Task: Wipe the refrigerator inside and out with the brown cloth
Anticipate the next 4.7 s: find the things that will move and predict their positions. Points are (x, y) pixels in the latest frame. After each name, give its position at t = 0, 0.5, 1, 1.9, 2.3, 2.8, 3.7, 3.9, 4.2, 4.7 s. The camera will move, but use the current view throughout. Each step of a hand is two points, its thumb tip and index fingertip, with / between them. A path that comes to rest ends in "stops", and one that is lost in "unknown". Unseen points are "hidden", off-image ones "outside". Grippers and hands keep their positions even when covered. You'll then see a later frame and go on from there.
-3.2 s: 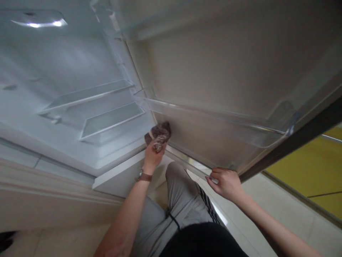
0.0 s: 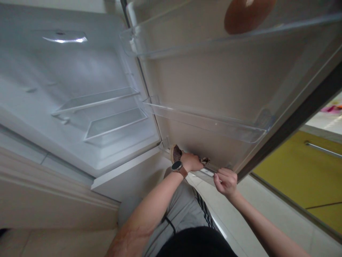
brown patterned cloth: (187, 157) (174, 149) (180, 153) (188, 157) (205, 165) (206, 166) (207, 170) (191, 160) (195, 162) (208, 171)
left hand: (205, 164)/(196, 163) (186, 154)/(180, 154) (194, 158)/(188, 159) (203, 164)/(196, 164) (222, 173)/(214, 173) unknown
right hand: (214, 173)/(220, 184) (213, 175)/(219, 186) (214, 174)/(219, 185) (238, 168)/(262, 158) (241, 164)/(262, 157) (241, 165)/(262, 158) (240, 168)/(263, 162) (239, 168)/(263, 162) (239, 168)/(263, 161) (241, 166)/(263, 159)

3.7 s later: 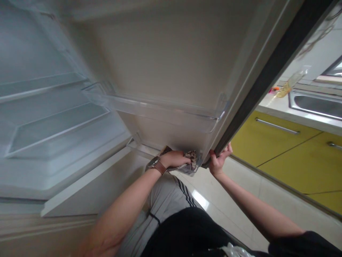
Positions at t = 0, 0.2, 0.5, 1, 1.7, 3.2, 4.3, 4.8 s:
brown patterned cloth: (183, 158) (167, 152) (171, 154) (184, 159) (156, 148) hidden (185, 156) (171, 154)
left hand: (190, 162)/(183, 165) (175, 155)/(169, 157) (179, 158)/(174, 159) (192, 167)/(186, 166) (165, 152)/(158, 153) unknown

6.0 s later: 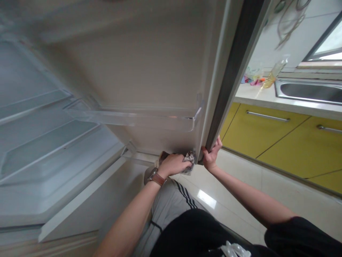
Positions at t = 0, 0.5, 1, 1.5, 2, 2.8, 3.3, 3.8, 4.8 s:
brown patterned cloth: (180, 159) (182, 159) (167, 158) (153, 157) (156, 157) (174, 166) (133, 153) (83, 165) (120, 161)
left hand: (191, 164)/(185, 166) (185, 157)/(189, 159) unknown

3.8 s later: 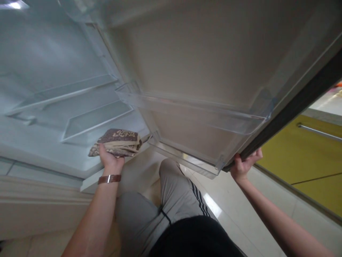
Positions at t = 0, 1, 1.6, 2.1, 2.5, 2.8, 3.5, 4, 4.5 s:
brown patterned cloth: (118, 142) (145, 146) (161, 155) (158, 154) (156, 154) (170, 161) (175, 172) (184, 181) (174, 163)
left hand: (100, 142)/(112, 136) (141, 142)/(145, 142) (150, 149)/(156, 148) unknown

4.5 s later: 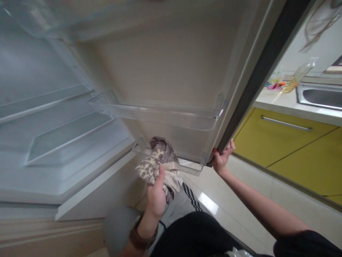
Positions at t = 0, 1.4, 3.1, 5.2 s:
brown patterned cloth: (160, 166) (171, 161) (188, 178) hidden
left hand: (161, 168)/(163, 164) (182, 177)/(181, 161) (205, 188)/(206, 186) unknown

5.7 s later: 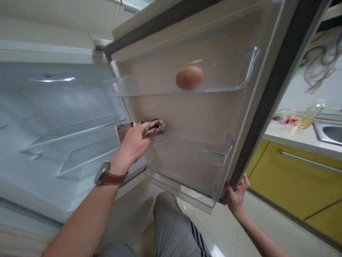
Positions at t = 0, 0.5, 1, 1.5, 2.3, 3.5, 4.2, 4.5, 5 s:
brown patterned cloth: (141, 130) (153, 132) (186, 140) (145, 127) (148, 127) (181, 138) (147, 130) stops
left hand: (152, 132)/(155, 128) (161, 134)/(157, 141) (189, 149)/(191, 143) (148, 131)/(146, 133) (152, 130)/(148, 131) (181, 145)/(179, 139) (148, 133)/(144, 135) (149, 132)/(145, 135) (153, 134)/(147, 136)
right hand: (226, 181)/(242, 173) (225, 182)/(242, 174) (226, 176)/(241, 167) (226, 176)/(242, 167) (217, 155)/(227, 136) (220, 155)/(225, 143) (218, 157)/(223, 143) stops

